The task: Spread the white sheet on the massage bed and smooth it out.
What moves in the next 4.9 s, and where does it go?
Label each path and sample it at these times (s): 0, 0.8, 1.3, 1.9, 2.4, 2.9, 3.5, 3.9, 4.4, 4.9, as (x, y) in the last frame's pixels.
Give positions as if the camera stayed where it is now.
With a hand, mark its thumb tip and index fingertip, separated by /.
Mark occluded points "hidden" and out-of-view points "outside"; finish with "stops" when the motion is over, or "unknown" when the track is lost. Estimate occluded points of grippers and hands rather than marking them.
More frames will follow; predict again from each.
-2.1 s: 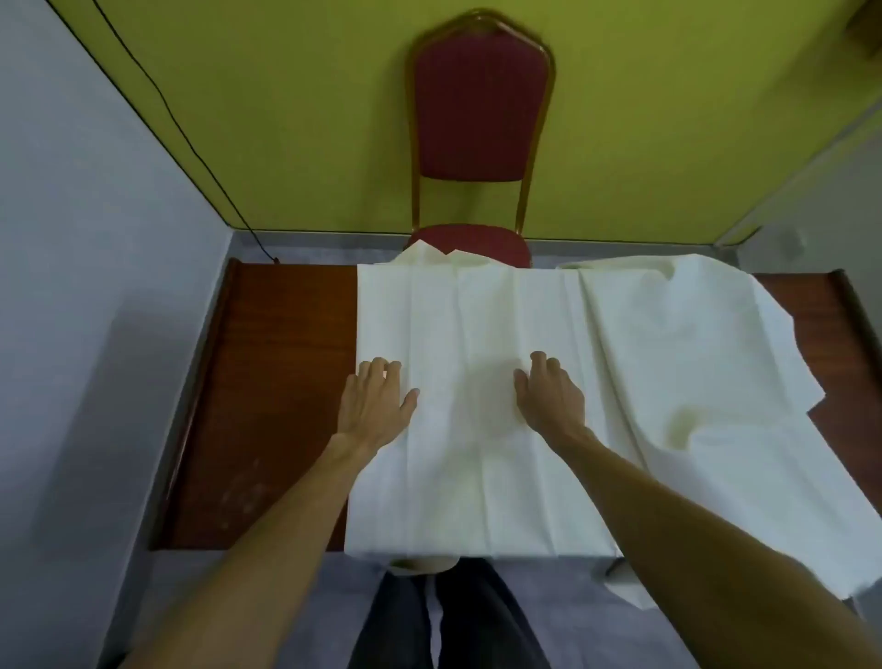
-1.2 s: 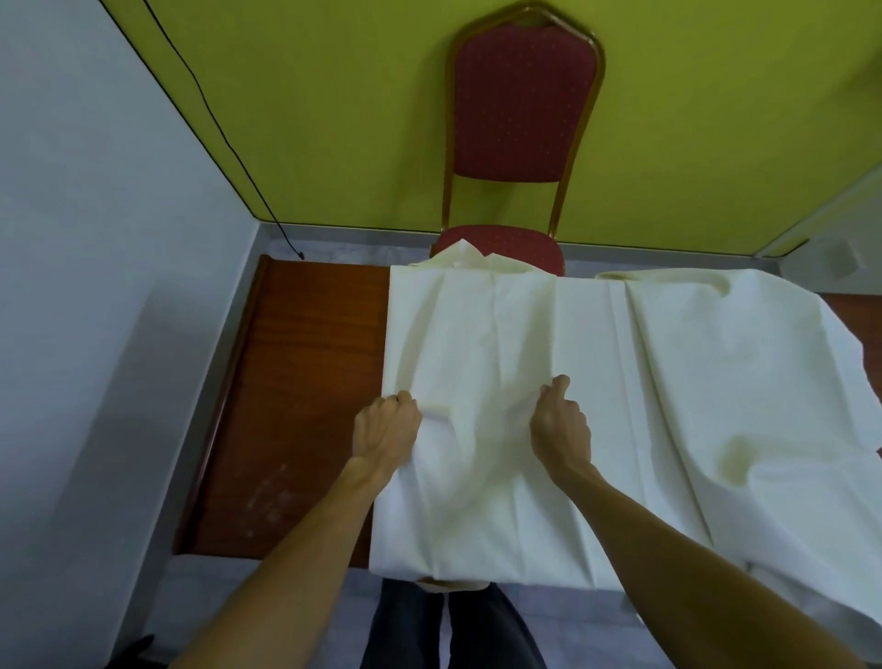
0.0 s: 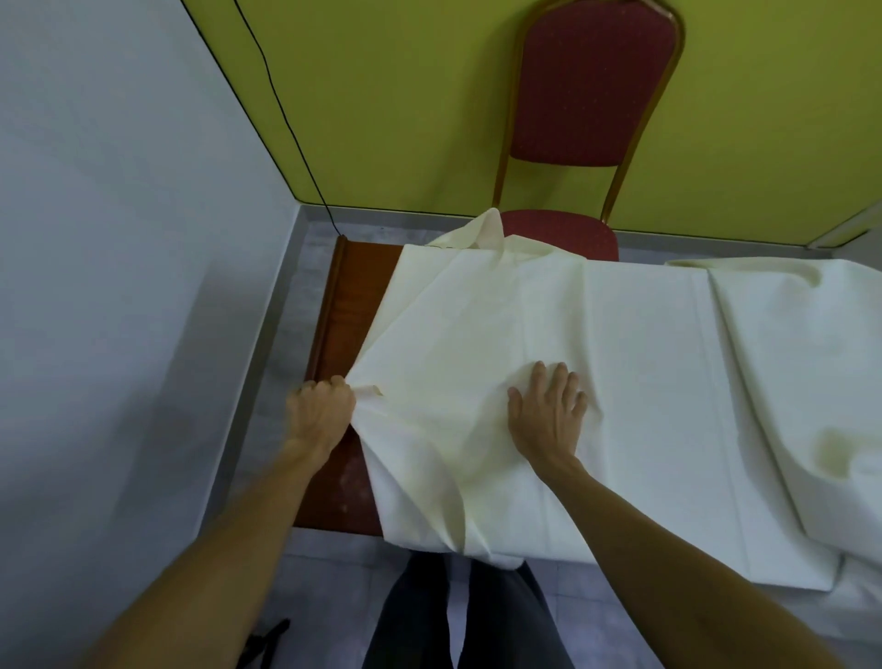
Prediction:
white sheet: (661, 407) (674, 405) (637, 409) (608, 417) (632, 444) (619, 474) (590, 465) (605, 444) (569, 431) (500, 430)
left hand: (345, 401)/(336, 407) (437, 386)/(427, 384) (365, 387)/(366, 367) (331, 395)/(318, 383) (340, 406)/(319, 359) (314, 447)/(298, 386) (307, 454)/(328, 407) (352, 430)/(385, 408) (330, 411)/(325, 401) (268, 390)/(271, 379)
right hand: (516, 394)/(544, 376) (578, 390)/(591, 380) (513, 394)/(522, 380) (458, 396)/(497, 373) (436, 406)/(473, 376) (394, 448)/(438, 411) (361, 491)/(404, 479) (384, 487)/(409, 487) (352, 480)/(356, 496) (266, 461)/(271, 476)

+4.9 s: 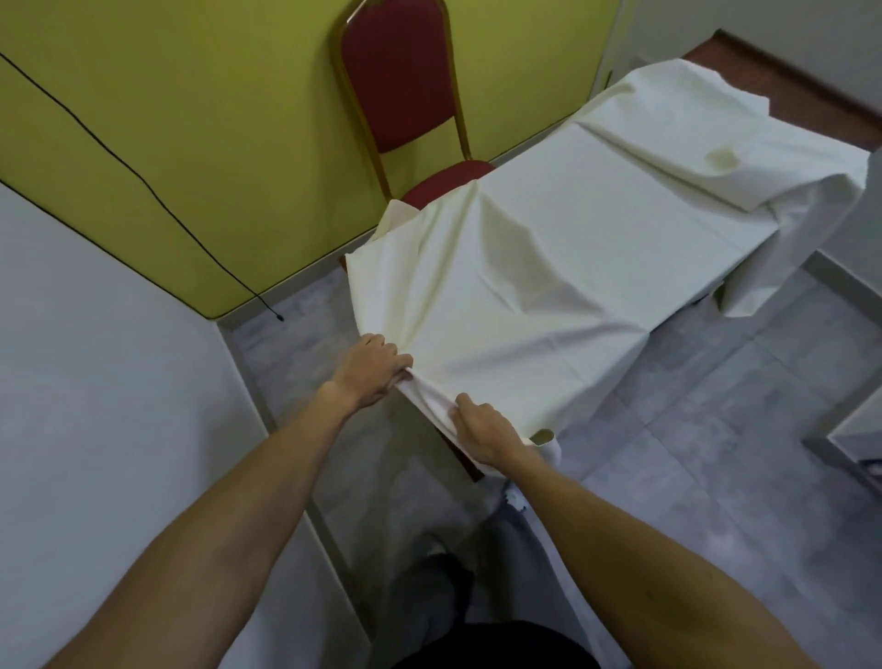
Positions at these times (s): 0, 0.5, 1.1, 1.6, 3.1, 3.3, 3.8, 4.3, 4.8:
white sheet: (593, 234) (555, 254) (564, 254) (569, 258) (576, 245) (568, 239) (560, 223) (524, 215) (504, 209)
left hand: (408, 369)/(399, 366) (368, 422)/(363, 413) (452, 400)/(467, 367) (446, 401)/(456, 392) (434, 390)/(454, 368) (427, 379)/(439, 347) (389, 307)/(390, 275) (338, 286)/(350, 255) (332, 274)/(335, 246)
right hand: (453, 409)/(464, 418) (412, 449)/(421, 452) (468, 421)/(496, 395) (468, 432)/(476, 415) (460, 427)/(479, 407) (449, 419)/(474, 393) (403, 331)/(430, 304) (382, 323)/(406, 306) (336, 278)/(363, 251)

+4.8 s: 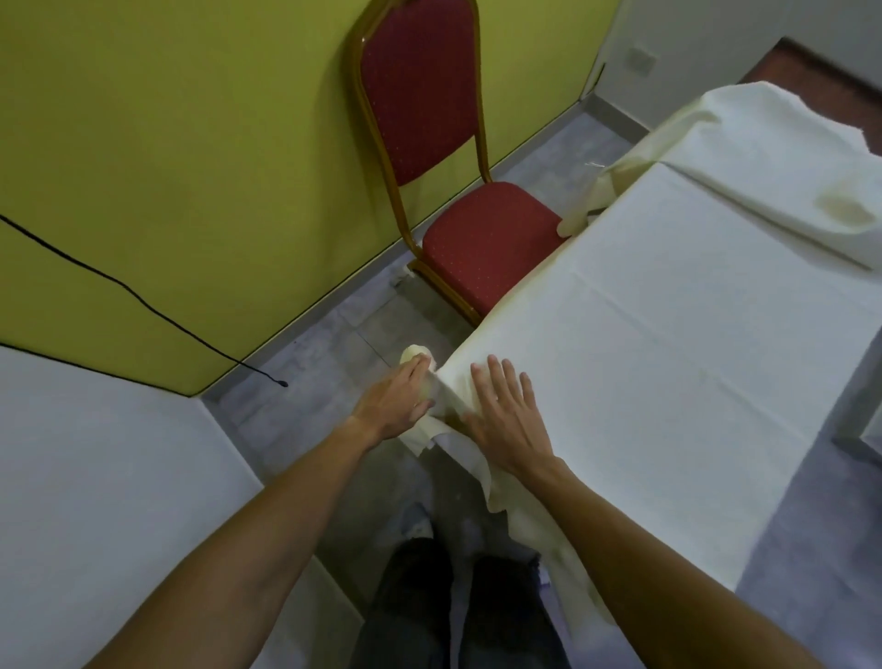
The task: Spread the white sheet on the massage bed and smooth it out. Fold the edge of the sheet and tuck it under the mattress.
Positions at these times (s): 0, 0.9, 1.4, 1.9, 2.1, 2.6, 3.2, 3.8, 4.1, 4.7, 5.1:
white sheet: (696, 324) (691, 328) (654, 366) (628, 376) (622, 375) (622, 380) (687, 356) (761, 350) (742, 331) (713, 309) (704, 307)
left hand: (434, 399)/(427, 356) (450, 418)/(433, 368) (473, 406)/(427, 378) (453, 419)/(424, 405) (425, 448)/(396, 433) (444, 397)/(433, 371) (479, 429)/(468, 373) (543, 456)/(522, 406) (622, 420)/(615, 382) (640, 365)/(649, 337) (641, 346)/(646, 311)
right hand: (454, 415)/(474, 367) (463, 436)/(473, 382) (451, 401)/(444, 367) (448, 402)/(444, 364) (446, 400)/(443, 363) (447, 401)/(446, 362) (473, 427)/(494, 382) (687, 552)/(721, 519) (638, 440)/(662, 419) (659, 383)/(681, 372) (719, 399)/(759, 395)

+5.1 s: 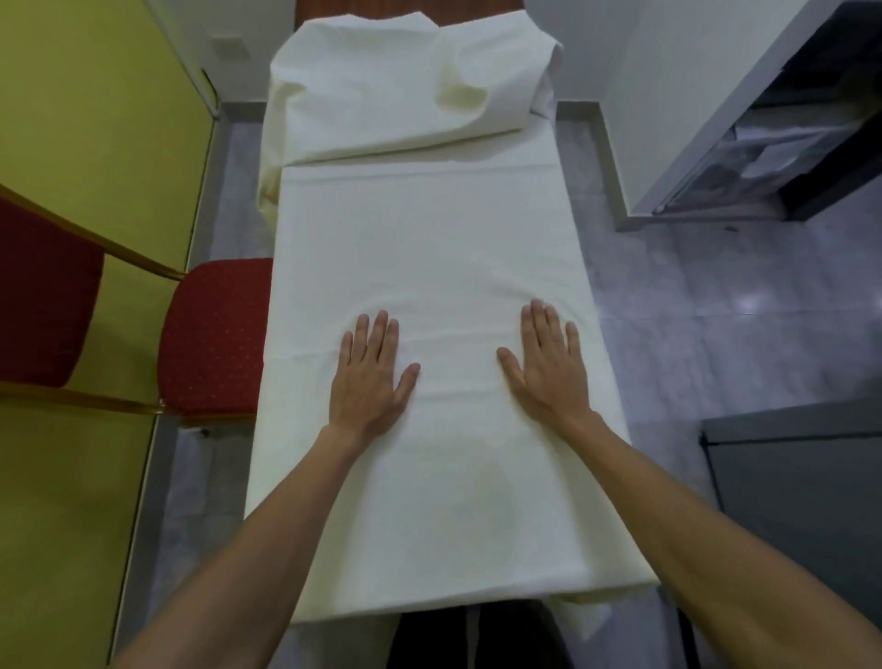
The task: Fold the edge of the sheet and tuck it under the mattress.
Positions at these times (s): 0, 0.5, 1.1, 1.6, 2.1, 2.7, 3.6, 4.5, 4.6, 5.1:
white sheet: (427, 283) (430, 293) (442, 301) (485, 322) (508, 370) (528, 402) (530, 401) (519, 392) (525, 395) (518, 404)
left hand: (410, 366)/(388, 325) (342, 390)/(308, 352) (412, 492)/(384, 439) (605, 600)/(607, 508) (620, 593)/(661, 547) (635, 582)/(664, 548) (633, 585)/(662, 550) (626, 586)/(665, 549) (630, 588)/(668, 547) (633, 583)/(669, 540)
right hand: (507, 350)/(532, 313) (569, 364)/(609, 343) (609, 465)/(650, 431) (630, 540)/(657, 499) (596, 579)/(630, 553) (582, 601)/(593, 575) (574, 604)/(569, 606) (578, 631)/(577, 626) (589, 623)/(596, 605) (572, 607)/(567, 606)

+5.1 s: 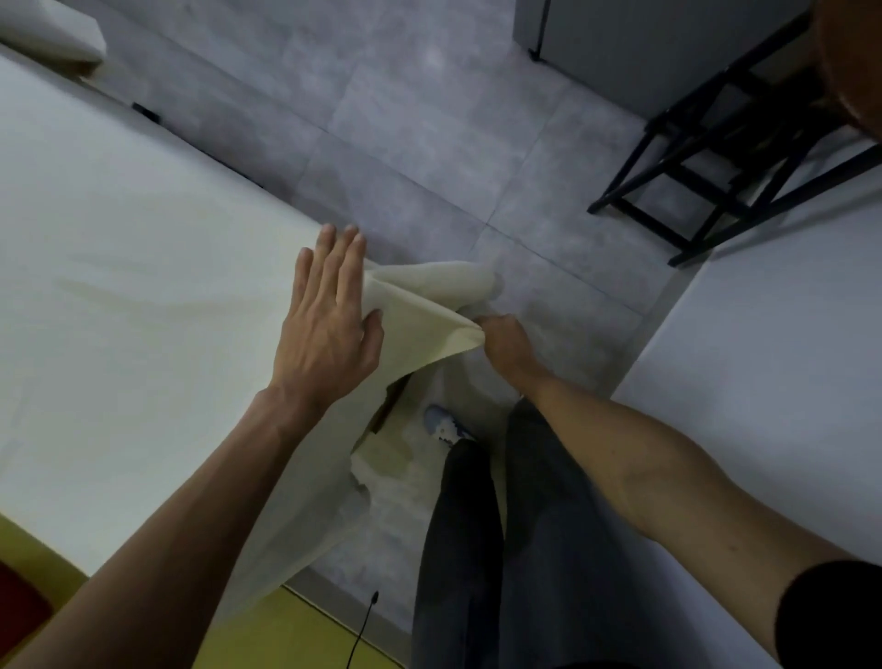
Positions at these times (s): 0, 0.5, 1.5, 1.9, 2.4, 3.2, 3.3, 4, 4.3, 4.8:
white sheet: (131, 297) (151, 312) (120, 292) (60, 275) (32, 294) (59, 257) (49, 250) (46, 266) stops
left hand: (377, 305)/(355, 238) (384, 306)/(354, 238) (372, 310)/(351, 237) (388, 310)/(343, 236) (212, 377)/(167, 360) (163, 405)/(118, 425) (152, 414)/(113, 448) (214, 289)/(249, 349) (174, 258)/(212, 321) (157, 233)/(193, 299)
right hand: (479, 333)/(477, 337) (510, 327)/(498, 334) (382, 312)/(374, 256) (398, 317)/(394, 238) (233, 362)/(207, 314) (146, 291)/(112, 261) (107, 227)/(84, 195) (120, 207)/(86, 216) (67, 194)/(28, 214) outside

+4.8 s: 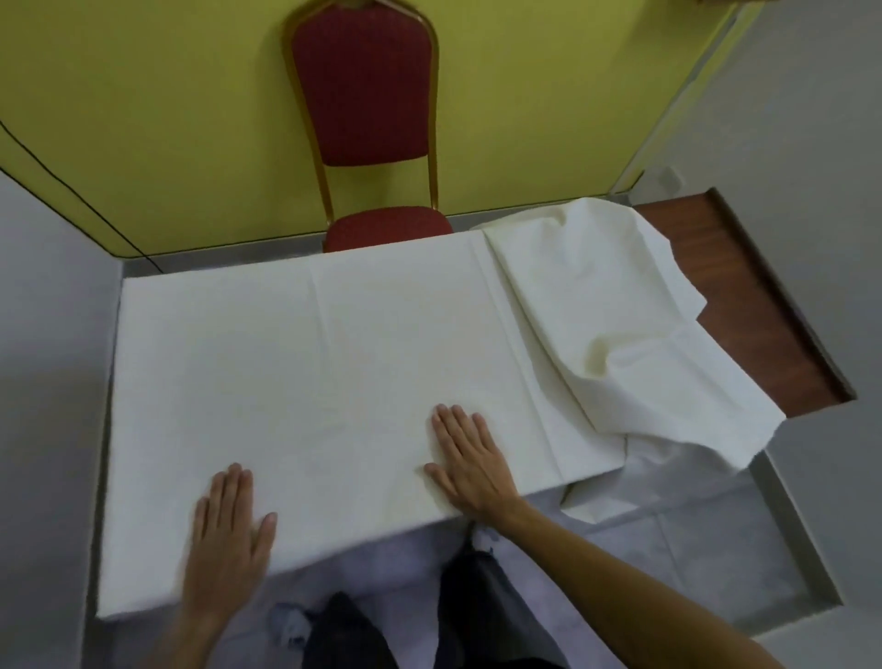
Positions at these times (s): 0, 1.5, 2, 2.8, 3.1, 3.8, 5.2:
white sheet: (448, 372) (448, 372) (448, 372) (448, 372) (442, 374) (458, 379) (524, 348)
left hand: (271, 512)/(244, 482) (760, 394)/(683, 379) (798, 376)/(715, 389) (730, 348)/(689, 374) (721, 344)/(685, 381) (708, 354)/(677, 363) (857, 361)/(812, 362)
right hand: (430, 461)/(441, 419) outside outside/(878, 293) (714, 267)/(668, 255) (682, 275)/(634, 268) (656, 279)/(624, 288) (786, 239)/(743, 250)

